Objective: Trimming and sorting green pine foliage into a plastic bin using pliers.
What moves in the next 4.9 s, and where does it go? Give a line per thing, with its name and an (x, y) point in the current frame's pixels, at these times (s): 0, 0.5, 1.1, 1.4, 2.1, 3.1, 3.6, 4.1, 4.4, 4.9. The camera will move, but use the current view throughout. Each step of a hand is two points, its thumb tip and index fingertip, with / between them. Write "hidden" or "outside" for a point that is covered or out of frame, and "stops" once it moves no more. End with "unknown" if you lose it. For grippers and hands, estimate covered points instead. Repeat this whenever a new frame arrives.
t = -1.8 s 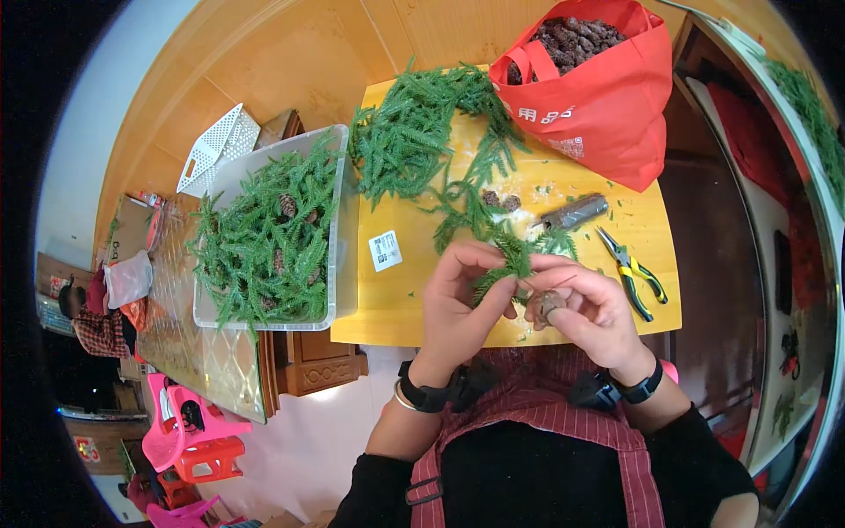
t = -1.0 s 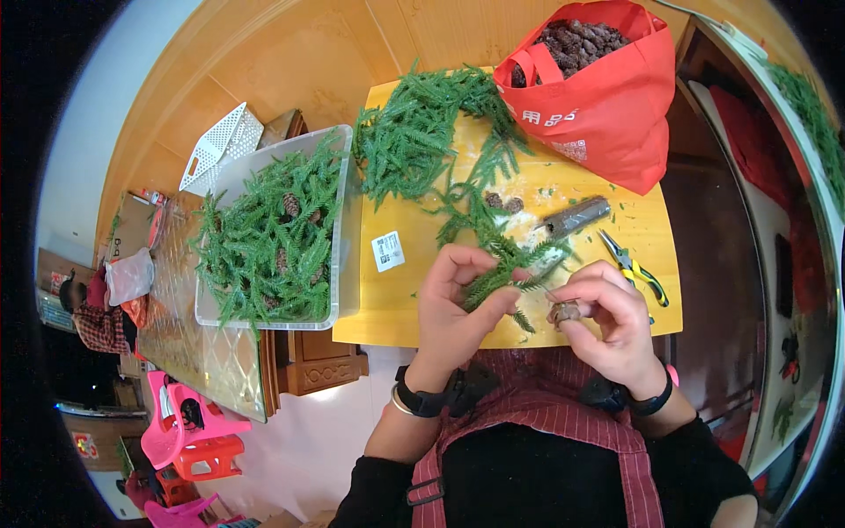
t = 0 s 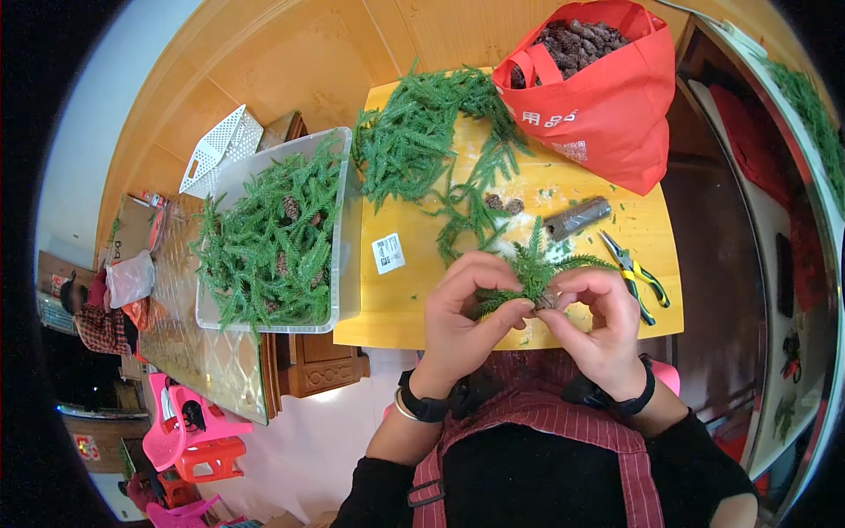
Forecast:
green pine sprig: (532, 279) (531, 279) (529, 290) (525, 296) (530, 312) (536, 296) (537, 293) (540, 297) (536, 301) (536, 306)
small brown pine cone: (547, 301) (546, 299) (546, 302) (552, 285) hidden hidden hidden (541, 326) (538, 331) hidden
left hand: (524, 305)/(515, 288) (525, 303)/(520, 285) (527, 318)/(510, 292) (528, 319)/(514, 301) (532, 335)/(521, 319) (538, 319)/(530, 307) (537, 313)/(526, 300) (542, 319)/(531, 303) (540, 320)/(530, 303) (542, 326)/(531, 311)
right hand: (546, 316)/(566, 285) (545, 308)/(562, 275) (537, 326)/(564, 268) (549, 327)/(546, 295) (554, 335)/(541, 300) (552, 309)/(564, 298) (557, 303)/(563, 290) (560, 304)/(566, 296) (569, 301)/(561, 300) (562, 303)/(559, 293)

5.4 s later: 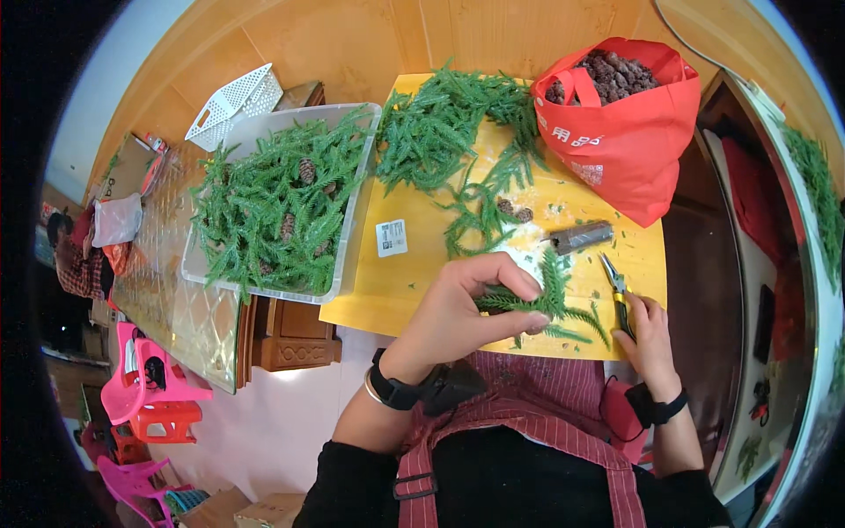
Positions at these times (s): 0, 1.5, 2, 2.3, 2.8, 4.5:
green pine sprig: (551, 305) (530, 367) (522, 378) (523, 378) (531, 371) (518, 269)
yellow and black needle-nose pliers: (619, 290) (612, 338) (601, 345) (603, 345) (604, 338) (598, 300)
left hand: (536, 318)/(525, 299) (514, 364)/(518, 337) (506, 376)/(512, 347) (505, 375)/(514, 349) (516, 370)/(514, 341) (516, 284)/(503, 270)
right hand: (621, 335)/(635, 296) (625, 382)/(645, 353) (616, 378)/(631, 352) (614, 383)/(628, 352) (613, 378)/(634, 353) (607, 346)/(630, 334)

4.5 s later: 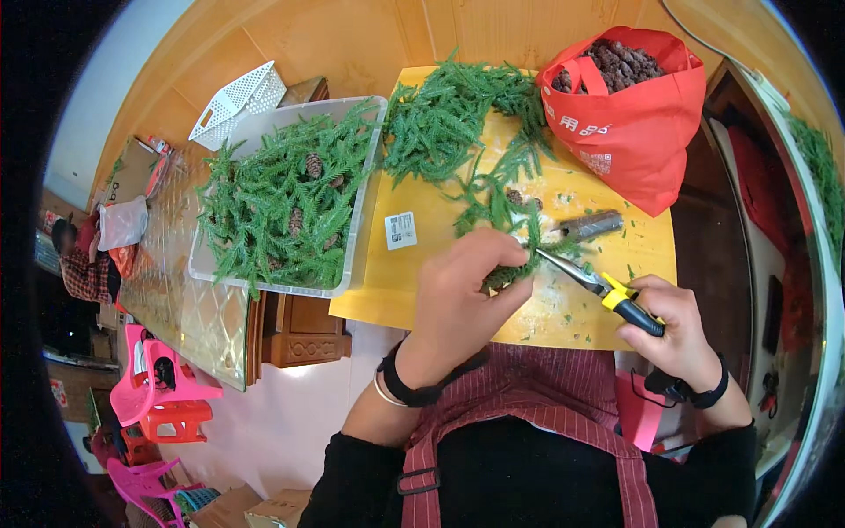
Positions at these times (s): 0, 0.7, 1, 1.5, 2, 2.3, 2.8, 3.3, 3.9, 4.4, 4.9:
green pine sprig: (528, 260) (536, 335) (532, 255) (542, 335) (536, 275) (538, 333) (539, 258) (530, 341) (531, 268) (528, 341) (538, 299)
small brown pine cone: hidden (519, 332) (521, 335) (523, 340) (521, 336) (520, 334) (515, 336) (510, 338) (511, 339) (512, 339) (520, 312)
left hand: (527, 276)/(514, 261) (526, 319)/(529, 291) (527, 276)/(522, 255) (533, 318)/(543, 289) (526, 292)/(527, 266) (523, 317)/(534, 287) (519, 284)/(524, 262) (521, 321)/(535, 295) (521, 283)/(528, 263) (524, 318)/(539, 294) (527, 287)/(535, 266)

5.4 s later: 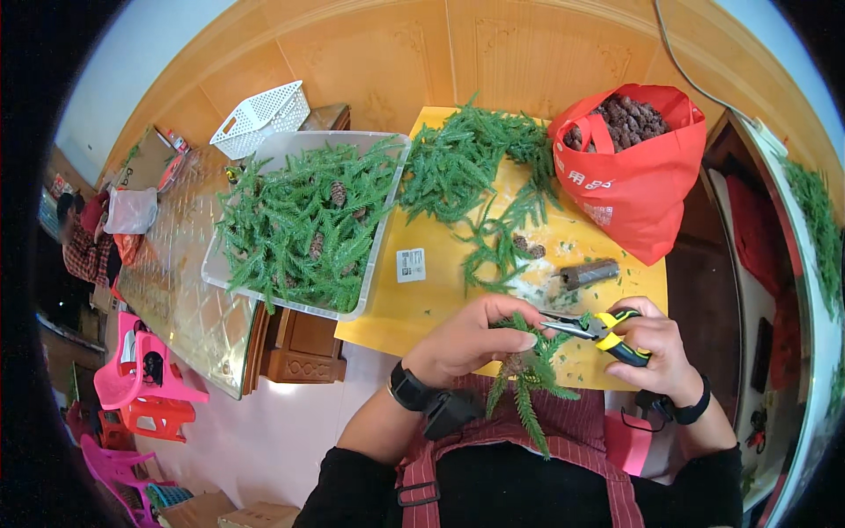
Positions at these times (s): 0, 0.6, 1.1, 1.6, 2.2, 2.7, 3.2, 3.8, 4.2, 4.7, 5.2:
green pine sprig: (532, 363) (537, 315) (535, 330) (522, 371) (535, 314) (533, 318) (535, 327) (545, 338) (567, 365) (541, 341) (534, 325)
small brown pine cone: (519, 359) (520, 351) (521, 343) (504, 371) hidden hidden hidden hidden hidden hidden hidden
yellow and black needle-nose pliers: (602, 331) (600, 318) (600, 319) (599, 334) (611, 320) (604, 329) (607, 331) (623, 360) (634, 381) (617, 368) (628, 373)
left hand: (526, 344)/(540, 325) (524, 317)/(530, 298) (525, 332)/(534, 312) (516, 353)/(531, 343) (518, 325)/(526, 301) (523, 330)/(524, 304) (519, 340)/(529, 319) (528, 366)/(538, 345) (540, 384)/(549, 376) (520, 361)/(529, 345) (514, 348)/(522, 331)
right hand: (605, 375)/(625, 351) (608, 363)/(620, 342) (608, 366)/(617, 343) (606, 376)/(624, 351) (615, 369)/(633, 347) (610, 374)/(626, 351) (626, 368)/(656, 350) (660, 379)/(658, 387) (672, 366)/(685, 377) (651, 400)/(626, 407) (666, 409)/(642, 412)

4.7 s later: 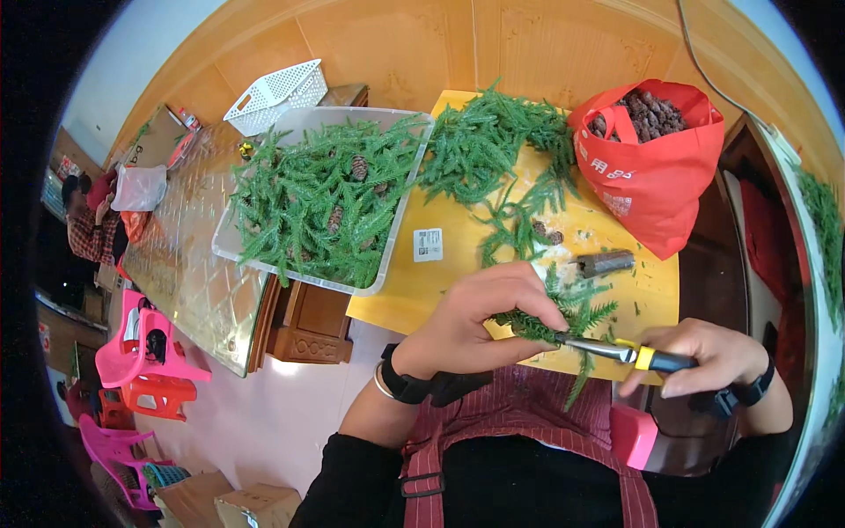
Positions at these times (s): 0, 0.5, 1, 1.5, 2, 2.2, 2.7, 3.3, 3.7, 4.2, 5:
green pine sprig: (566, 322) (559, 306) (558, 292) (561, 301) (563, 300) (559, 293) (560, 299) (550, 312) (546, 309) (542, 324) (538, 299)
yellow and black needle-nose pliers: (635, 355) (647, 360) (629, 312) (632, 310) (631, 313) (633, 308) (632, 309) (623, 307) (613, 304) (615, 296) (617, 294)
left hand: (544, 343)/(555, 325) (538, 329)/(548, 312) (542, 312)/(540, 284) (544, 312)/(546, 291) (545, 313)/(546, 295) (545, 316)/(545, 295) (544, 324)/(546, 294) (538, 322)/(545, 299) (531, 314)/(535, 295) (524, 312)/(529, 290) (530, 309)/(533, 288)
right hand: (668, 388)/(642, 395) (682, 397)/(658, 400) (639, 365)/(651, 332) (644, 345)/(671, 333) (644, 346)/(669, 332) (639, 350)/(660, 324) (649, 336)/(666, 313) (646, 331)/(668, 311) (633, 351)/(649, 324) (631, 341)/(650, 318) (642, 340)/(658, 317)

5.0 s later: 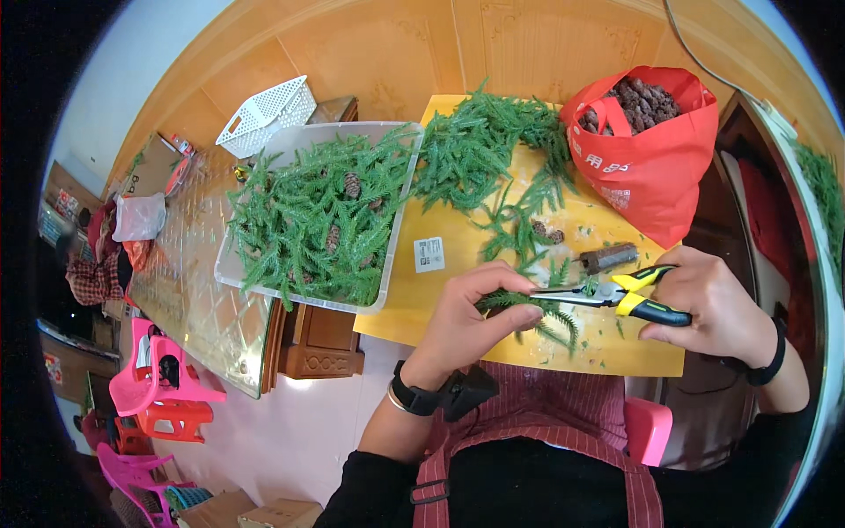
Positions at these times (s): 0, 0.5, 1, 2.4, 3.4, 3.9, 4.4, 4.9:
green pine sprig: (541, 305) (553, 314) (532, 292) (357, 264) (152, 275) (250, 244) (260, 221) (260, 221)
small brown pine cone: (527, 322) (542, 329) (522, 312) hidden hidden hidden (265, 229) (265, 229)
yellow and black needle-nose pliers: (621, 294) (620, 302) (654, 272) (645, 311) (631, 300) (639, 304) hidden hidden
left hand: (533, 315)/(535, 295) (543, 322)/(541, 298) (513, 292)/(512, 276) (353, 280)/(294, 244) (167, 279)/(145, 280) (275, 253)/(254, 227) (443, 279)/(450, 249) (477, 276)/(476, 253)
right hand: (648, 339)/(664, 314) (639, 334)/(655, 310) (660, 336)/(659, 319) (642, 323)/(650, 306) (631, 335)/(636, 323) (634, 343)/(639, 328) (593, 271)/(593, 276) (519, 210)/(521, 202)

